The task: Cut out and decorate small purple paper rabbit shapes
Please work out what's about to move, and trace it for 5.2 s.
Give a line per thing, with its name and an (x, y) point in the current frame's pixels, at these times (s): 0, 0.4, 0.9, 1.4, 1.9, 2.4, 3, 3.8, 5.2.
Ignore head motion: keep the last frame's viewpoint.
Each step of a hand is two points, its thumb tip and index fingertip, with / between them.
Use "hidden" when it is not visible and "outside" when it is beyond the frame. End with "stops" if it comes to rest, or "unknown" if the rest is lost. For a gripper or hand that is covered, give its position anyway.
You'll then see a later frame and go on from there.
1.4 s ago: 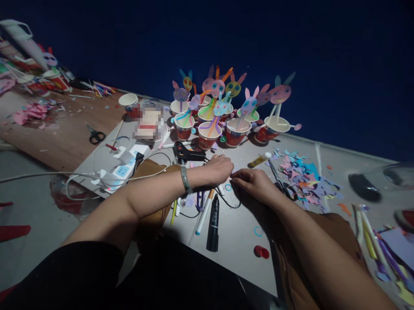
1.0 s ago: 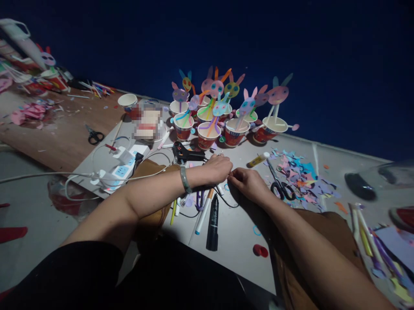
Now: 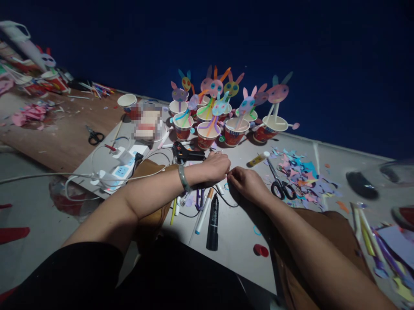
left hand: (224, 174)/(225, 173) (230, 177)/(229, 175) (236, 166)/(236, 169) (242, 169)/(238, 173) (242, 167)/(240, 169) (230, 176)/(237, 178) (226, 180)/(235, 181) (225, 181)/(235, 182) (221, 183)/(235, 183)
right hand: (229, 176)/(230, 179) (233, 172)/(235, 177) (242, 166)/(245, 169) (243, 169)/(244, 169) (243, 166)/(246, 171) (247, 174)/(255, 180) (243, 171)/(251, 179) (243, 172)/(249, 178) (250, 173)/(249, 175)

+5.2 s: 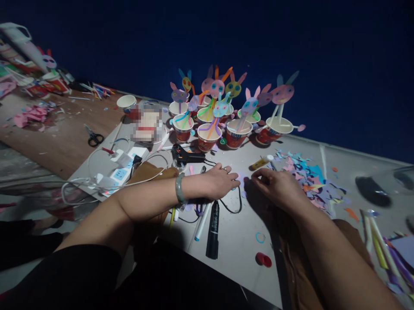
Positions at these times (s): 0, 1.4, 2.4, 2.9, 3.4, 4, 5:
thin curved blue paper scrap: (260, 238) (260, 238) (260, 238) (260, 238) (260, 238) hidden (236, 191)
left hand: (222, 187)/(236, 187) (225, 187)/(236, 186) (219, 189)/(236, 186) (221, 181)/(234, 184) (235, 184)/(233, 185) (220, 187)/(218, 189) (236, 191)/(232, 190)
right hand: (252, 177)/(251, 179) (255, 189)/(244, 179) (252, 190)/(244, 180) (250, 190)/(248, 193) (243, 195)/(243, 196) (260, 221)/(260, 223) (235, 191)/(240, 200)

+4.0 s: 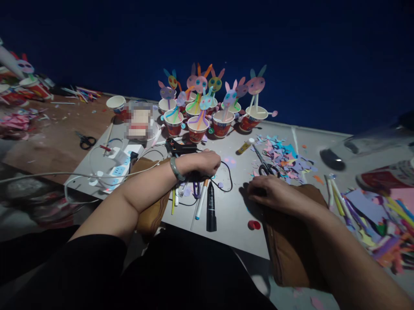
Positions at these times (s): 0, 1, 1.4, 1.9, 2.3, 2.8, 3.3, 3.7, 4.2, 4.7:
small blue paper ring: (221, 185) hidden hidden hidden hidden (238, 178) (238, 170) (238, 165) (238, 157) hidden
thin curved blue paper scrap: hidden (227, 172) (229, 188) (232, 207) stops
left hand: (213, 171)/(212, 173) (227, 171)/(223, 171) (226, 175)/(224, 174) (216, 185)/(212, 178) (223, 179)/(219, 176) (237, 187)/(231, 183) (236, 167)/(232, 167) (242, 152)/(228, 155) (243, 157)/(233, 161) (244, 147)/(231, 158)
right hand: (249, 194)/(249, 196) (226, 170)/(231, 179) (235, 174)/(239, 179) (254, 205)/(256, 204) (248, 196)/(253, 204) (240, 175)/(243, 180) (243, 160)/(244, 164) (246, 156)/(247, 161) (237, 163)/(238, 160) (240, 159)/(242, 164)

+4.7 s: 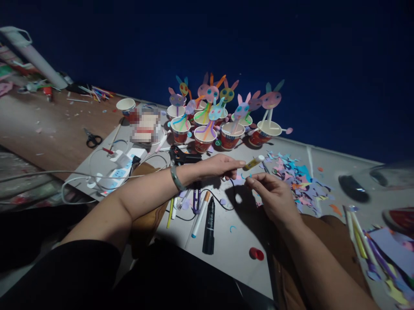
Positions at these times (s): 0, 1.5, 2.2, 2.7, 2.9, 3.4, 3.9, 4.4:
left hand: (252, 166)/(237, 175) (241, 178)/(235, 180) (240, 165)/(236, 177) (245, 177)/(241, 177) (246, 181)/(239, 181) stops

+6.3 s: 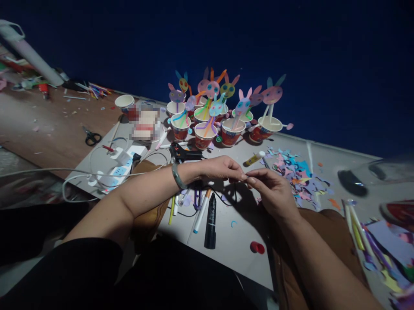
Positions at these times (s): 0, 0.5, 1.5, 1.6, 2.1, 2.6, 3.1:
small blue paper ring: (246, 176) (247, 177) (224, 203) (222, 206) stops
left hand: (255, 183)/(242, 183) (243, 182)/(244, 182) (231, 196)/(228, 196) (225, 198)/(227, 200) (240, 183)/(241, 180) (252, 189)/(247, 184) (250, 185)/(243, 186)
right hand: (246, 178)/(247, 176) (250, 173)/(251, 180) (266, 190)/(266, 191) (260, 190)/(259, 189) (263, 179)/(267, 186) (248, 173)/(250, 180) (255, 170)/(249, 177)

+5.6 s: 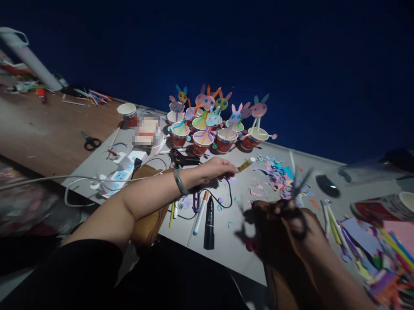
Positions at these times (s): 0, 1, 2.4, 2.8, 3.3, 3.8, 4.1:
black-handled scissors: hidden (256, 194) (276, 174) (275, 175) (279, 190) (276, 191) hidden
left hand: (239, 170)/(235, 173) (245, 173)/(239, 175) (253, 181)/(247, 179) (251, 178)/(245, 179) (249, 175)/(243, 178) (249, 178)/(245, 181) (250, 180)/(246, 184)

